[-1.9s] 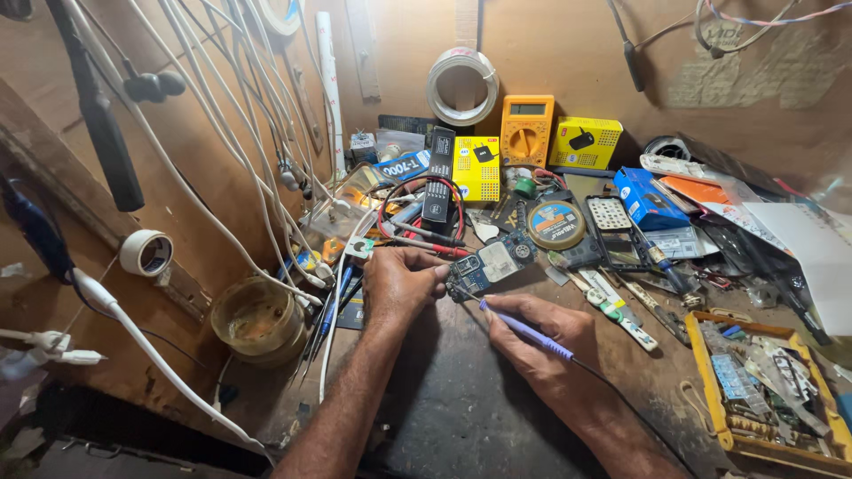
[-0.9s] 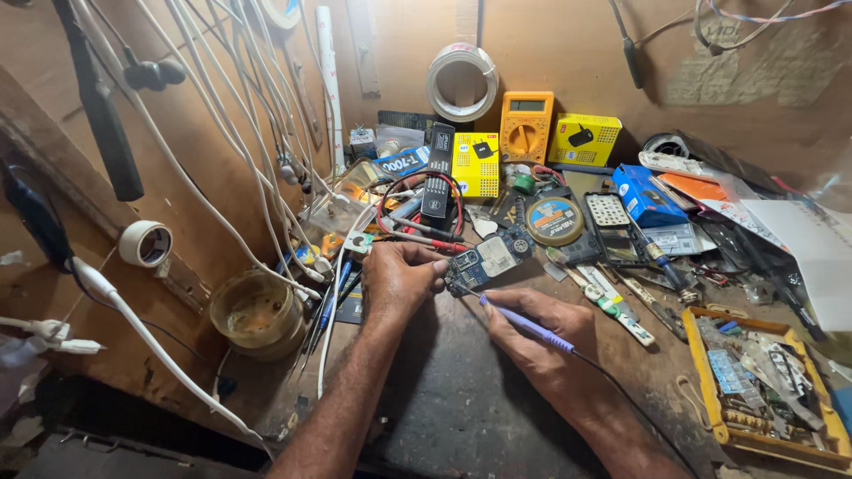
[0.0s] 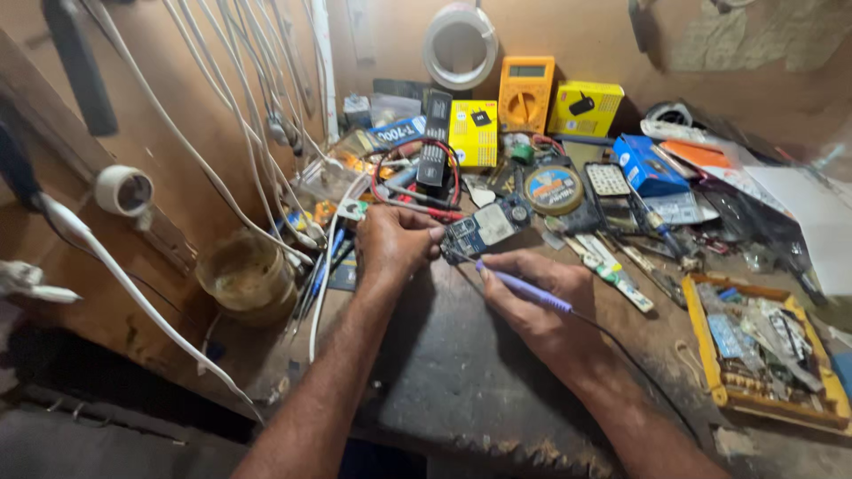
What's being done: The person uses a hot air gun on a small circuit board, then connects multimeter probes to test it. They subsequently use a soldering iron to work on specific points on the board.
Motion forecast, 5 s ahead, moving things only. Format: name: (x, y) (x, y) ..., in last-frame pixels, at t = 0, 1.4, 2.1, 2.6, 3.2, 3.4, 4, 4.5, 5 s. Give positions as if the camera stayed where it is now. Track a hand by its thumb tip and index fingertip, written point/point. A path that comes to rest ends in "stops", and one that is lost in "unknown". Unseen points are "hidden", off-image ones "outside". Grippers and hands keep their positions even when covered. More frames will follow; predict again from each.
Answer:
purple soldering iron: (522, 286) (522, 282) (522, 283) (522, 284) (521, 284) (521, 285) (520, 285) (566, 257) (556, 266)
right hand: (486, 277)/(487, 260) (487, 277)/(486, 257) (486, 275)/(487, 258) (485, 276)/(486, 258) (485, 276)/(486, 258) (485, 277)/(486, 259) (484, 278)/(485, 259) (527, 244)/(521, 230) (512, 256)/(510, 248)

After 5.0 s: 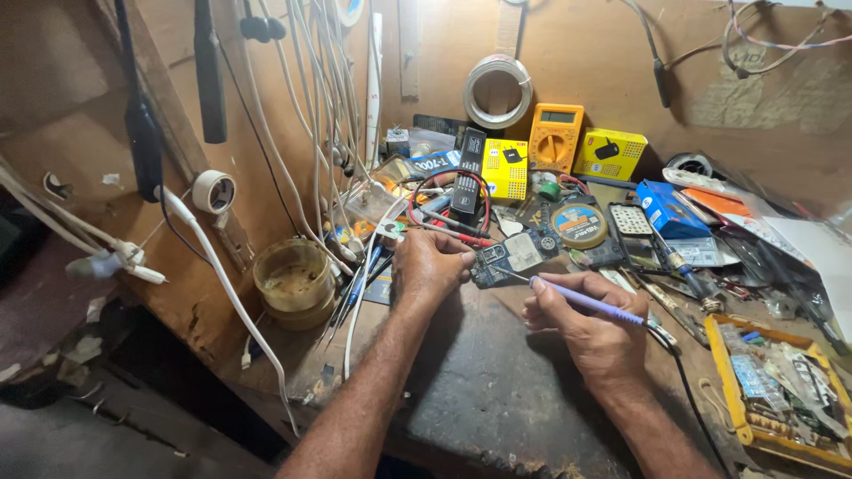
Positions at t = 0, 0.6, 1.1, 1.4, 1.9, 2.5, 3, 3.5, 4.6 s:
purple soldering iron: (583, 301) (558, 310) (554, 312) stops
right hand: (542, 288)/(539, 281) (517, 300)/(519, 288) stops

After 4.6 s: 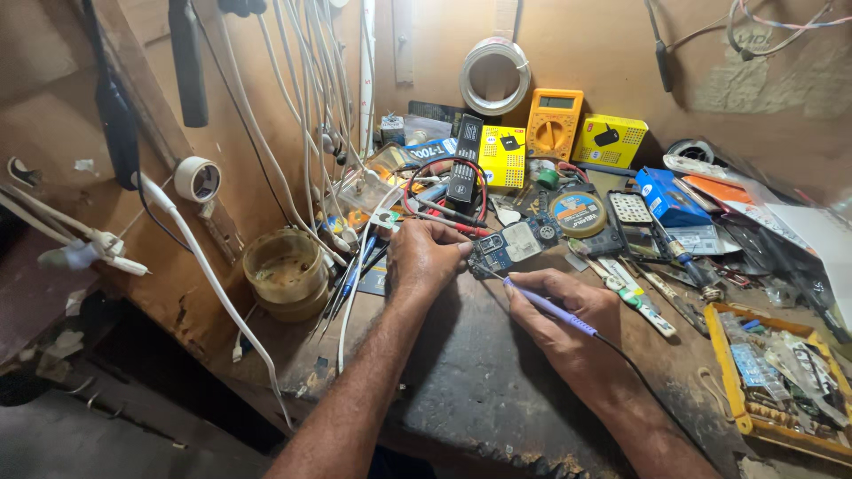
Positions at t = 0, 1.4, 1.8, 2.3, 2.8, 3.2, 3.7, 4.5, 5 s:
purple soldering iron: (547, 306) (637, 300) (658, 300) (658, 300) (657, 300) (655, 298) (657, 299) (660, 319) (628, 297)
left hand: (468, 246)/(464, 246) outside outside outside outside outside outside (811, 211)/(751, 224) (468, 253)/(463, 244)
right hand: (513, 296)/(512, 279) (650, 266)/(667, 248) (649, 262)/(665, 245) (643, 263)/(659, 246) (643, 262)/(658, 245) (644, 264)/(657, 247) (640, 263)/(655, 247) (640, 279)/(646, 255) (583, 280)/(579, 272)

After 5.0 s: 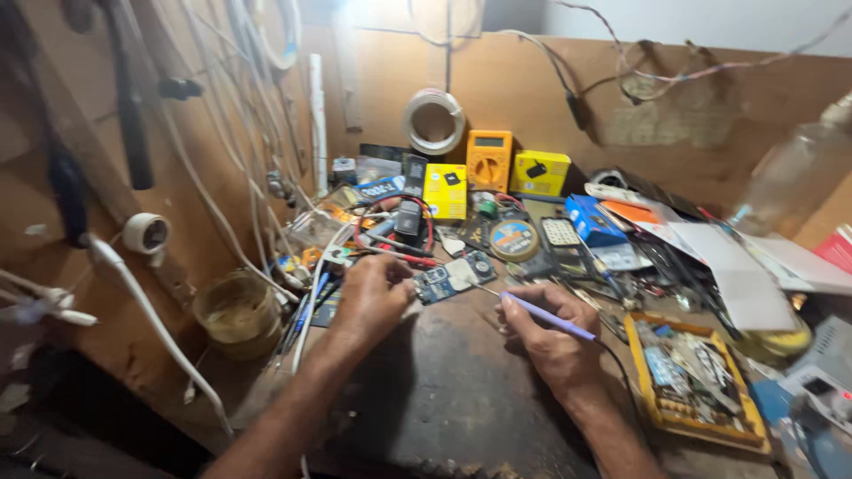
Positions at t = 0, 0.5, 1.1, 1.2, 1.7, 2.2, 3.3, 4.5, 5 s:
purple soldering iron: (546, 315) (548, 313) (580, 312) (576, 313) (549, 308) (535, 318) (505, 327) (506, 306) (502, 298)
small phone circuit board: (455, 277) (458, 283) (458, 283) (458, 283) (465, 293) (463, 287) (465, 275) (463, 264) (463, 262)
left hand: (411, 284)/(407, 276) (444, 301)/(417, 270) (446, 308)/(423, 276) (444, 308)/(421, 276) (437, 286)/(432, 294) (427, 287)/(426, 285) (426, 280)/(427, 278) (425, 266)/(427, 263) (423, 266)/(425, 263)
right hand: (507, 303)/(505, 296) (513, 292)/(517, 290) (548, 292)/(552, 289) (543, 293)/(548, 291) (520, 294)/(516, 281) (496, 306)/(496, 301) (469, 319)/(470, 308) (468, 296)/(474, 292) (465, 291)/(469, 285)

